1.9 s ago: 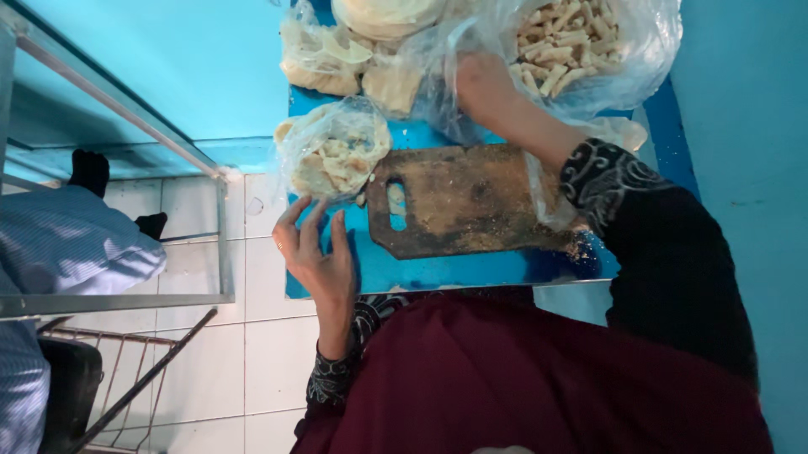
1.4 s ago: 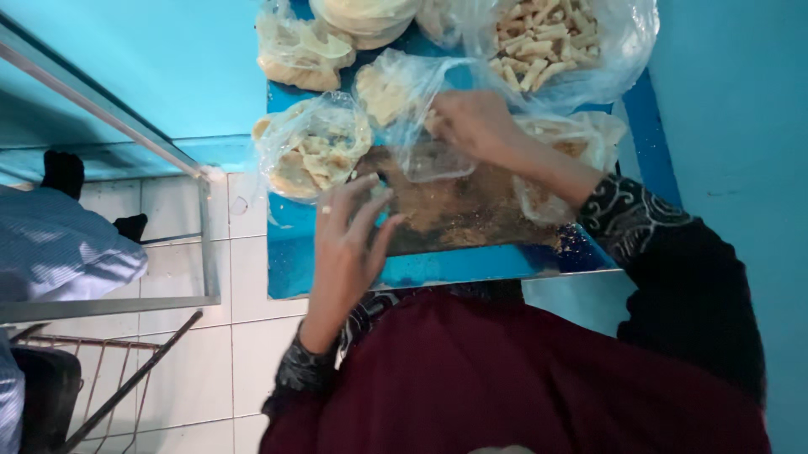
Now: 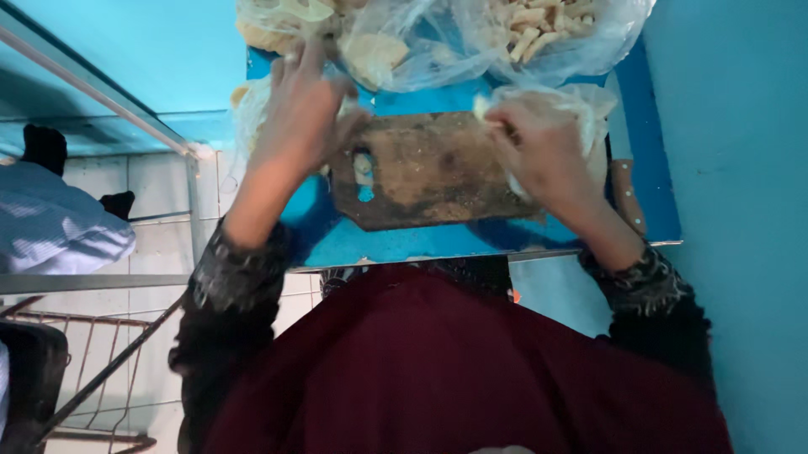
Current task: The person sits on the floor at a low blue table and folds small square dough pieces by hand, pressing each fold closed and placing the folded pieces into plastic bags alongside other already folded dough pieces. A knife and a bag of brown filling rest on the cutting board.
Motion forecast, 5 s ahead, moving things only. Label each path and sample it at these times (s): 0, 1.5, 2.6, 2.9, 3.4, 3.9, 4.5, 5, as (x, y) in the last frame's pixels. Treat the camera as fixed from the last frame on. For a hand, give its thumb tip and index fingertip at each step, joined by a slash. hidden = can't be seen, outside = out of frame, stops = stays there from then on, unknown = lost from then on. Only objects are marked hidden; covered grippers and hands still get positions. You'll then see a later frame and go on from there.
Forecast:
stack of pale dough wrappers: (482, 110) (445, 195) (416, 193) (424, 188) (420, 193) (414, 203) (370, 208) (402, 215)
thin speckled dough wrapper: hidden hidden hidden hidden hidden (437, 188) (407, 188) (414, 189)
left hand: (363, 117)/(350, 95) (355, 232)/(359, 190) (380, 193)/(402, 179) (398, 202)/(403, 173) (409, 213)/(407, 198) (400, 209)/(401, 200) (337, 219)/(332, 207) (390, 220)/(386, 215)
right hand: (492, 129)/(494, 118) (469, 176)/(468, 161) (457, 199)/(458, 164) (436, 199)/(434, 188) (424, 216)/(432, 196) (447, 188)/(448, 180) (412, 201)/(413, 176) (420, 211)/(416, 202)

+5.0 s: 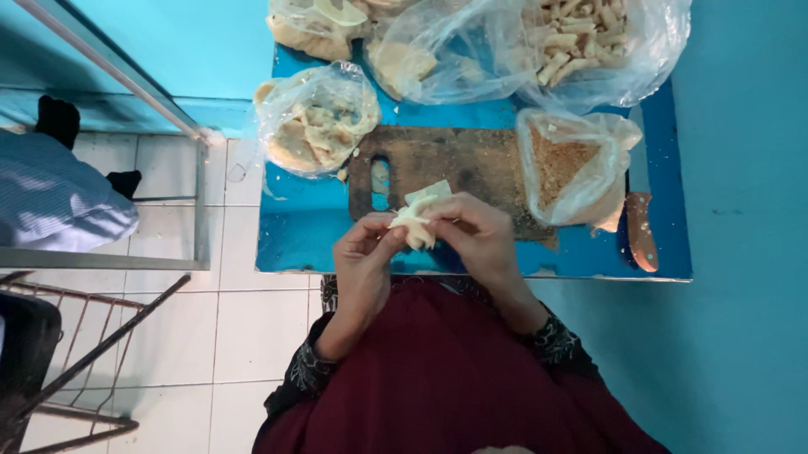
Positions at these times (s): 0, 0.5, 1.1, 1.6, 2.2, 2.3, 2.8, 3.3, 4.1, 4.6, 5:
stack of pale dough wrappers: (413, 226) (381, 214) (346, 218) (345, 223) (336, 228) (339, 230) (315, 227) stops
thin speckled dough wrapper: (428, 202) (434, 204) (434, 204) (434, 204) (435, 171) (438, 171) (452, 169) (452, 169) hidden hidden hidden
pale triangular dough wrapper: (429, 195) (487, 195) (441, 178) (435, 196) (436, 205) (436, 205) (430, 204) (503, 171) (436, 183) (447, 181) (447, 181)
left hand: (400, 230)/(397, 224) (348, 225)/(348, 213) (318, 229)/(311, 219) (316, 231)/(314, 221) (309, 231)/(306, 221) (311, 231)/(310, 222) (303, 221)/(284, 203) (426, 186)/(434, 154) (400, 201)/(405, 172) (457, 223)/(435, 185) (460, 225)/(437, 187)
right hand: (431, 224)/(429, 215) (508, 186)/(503, 177) (456, 190)/(457, 186) (435, 221)/(432, 211) (440, 175)/(441, 168) (433, 174)/(429, 168) (443, 226)/(446, 221) (533, 160)/(533, 159) (447, 218)/(442, 206) (467, 149)/(432, 131) (375, 99)/(356, 97)

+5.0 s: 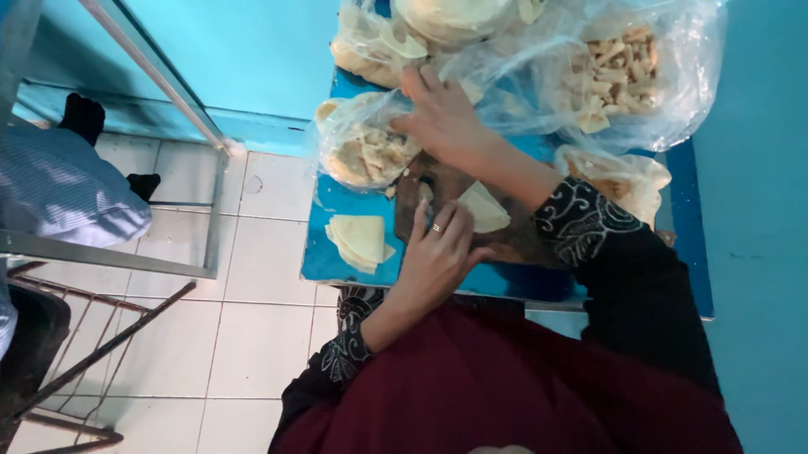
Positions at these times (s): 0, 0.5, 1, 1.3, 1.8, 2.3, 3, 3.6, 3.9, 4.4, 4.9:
right hand: (413, 127)/(394, 123) (416, 136)/(394, 128) (416, 132)/(405, 132) (413, 126)/(403, 131) (407, 126)/(375, 129) (414, 146)/(380, 152) (398, 139)/(376, 143) (410, 128)/(368, 120) (392, 133)/(362, 122) (416, 118)/(381, 128) (450, 140)/(406, 131)

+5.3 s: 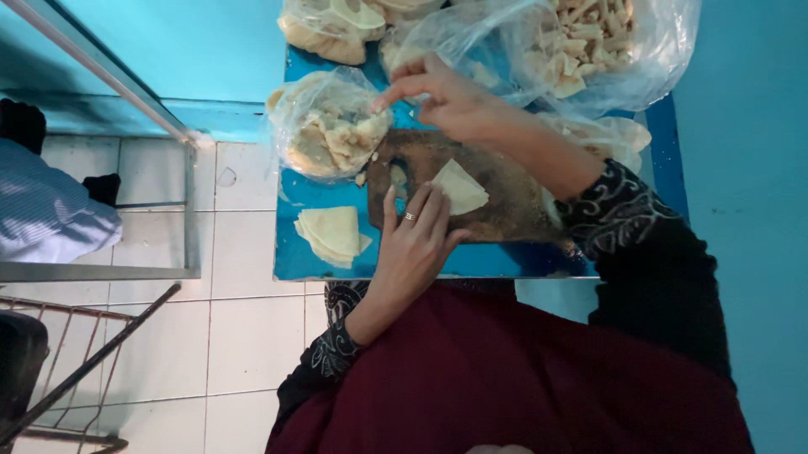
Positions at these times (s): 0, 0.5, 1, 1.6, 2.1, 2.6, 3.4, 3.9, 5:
left hand: (464, 234)/(443, 196) (466, 242)/(442, 200) (461, 237)/(438, 207) (432, 229)/(416, 222) (420, 219)/(410, 207) (424, 214)/(420, 210) (438, 209)/(434, 197) (439, 209)/(428, 190) (440, 209)/(436, 202)
right hand: (429, 115)/(384, 111) (473, 208)/(450, 174) (489, 204)/(466, 181) (565, 188)/(563, 159) (558, 191)/(575, 172) (444, 222)/(442, 201) (480, 207)/(483, 182) (476, 207)/(483, 184) (461, 216)/(461, 198)

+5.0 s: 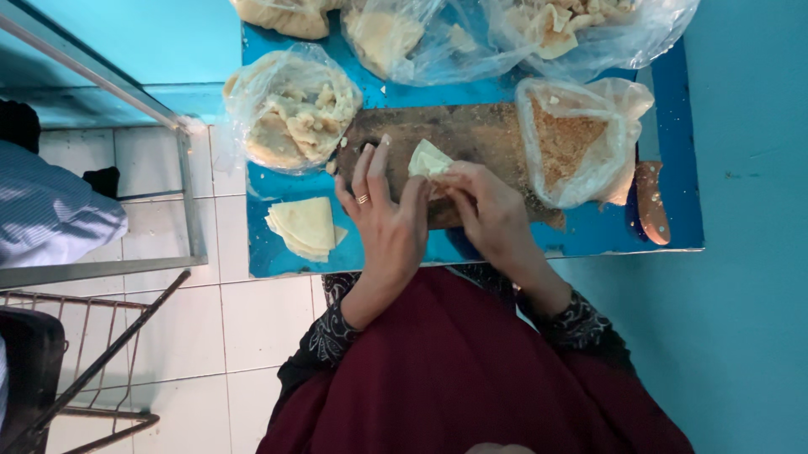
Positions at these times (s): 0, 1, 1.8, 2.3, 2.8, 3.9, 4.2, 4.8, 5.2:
pale triangular dough wrapper: (429, 166) (427, 155) (424, 154) (427, 152) (427, 153) (436, 150) (451, 178) hidden hidden
left hand: (426, 186)/(422, 179) (415, 167)/(408, 157) (416, 160)/(408, 148) (413, 153)/(410, 140) (414, 156)/(412, 147) (412, 167)/(407, 135) (430, 180)/(427, 162) (401, 168)/(373, 142) (397, 165)/(383, 145)
right hand: (449, 192)/(447, 173) (436, 167)/(436, 160) (430, 164)/(435, 153) (430, 169)/(434, 155) (431, 160)/(437, 149) (444, 148)/(440, 124) (449, 171)/(438, 146) (608, 29)/outside (562, 41)/(564, 17)

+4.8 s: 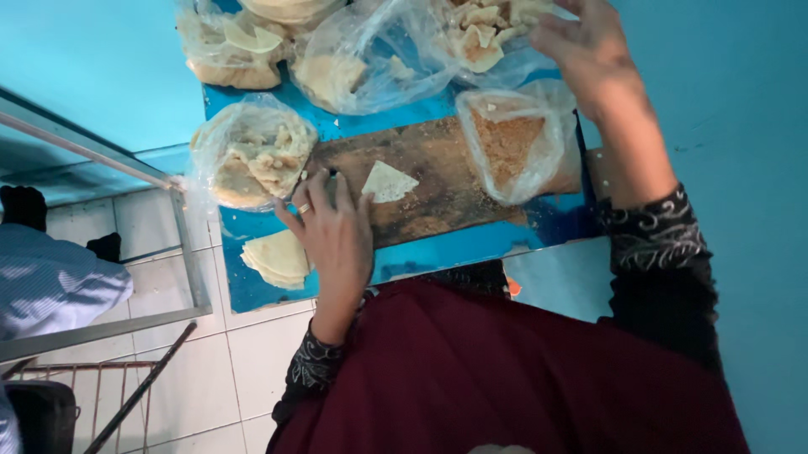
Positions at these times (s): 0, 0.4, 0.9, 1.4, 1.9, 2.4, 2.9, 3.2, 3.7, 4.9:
curled dough wrapper with brown filling: (481, 49) (481, 49) (465, 44) (467, 48) (486, 41) (393, 216) (390, 225) (395, 220) (395, 219) (404, 215)
left hand: (369, 193)/(339, 173) (365, 190)/(350, 174) (364, 189)/(348, 172) (367, 189)/(352, 171) (373, 187)/(356, 166) (348, 184)/(344, 167) (376, 222)/(369, 210) (382, 227)/(372, 219) (380, 215)/(370, 215) (404, 234)/(401, 228)
right hand: (534, 39)/outside (498, 56)/(494, 35) (472, 59)/(468, 28) (478, 65)/(477, 46) (511, 29)/(513, 22) (429, 218)/(415, 208) (414, 218)/(396, 210) (439, 191)/(428, 179) (432, 235)/(421, 229) (421, 228)/(418, 218)

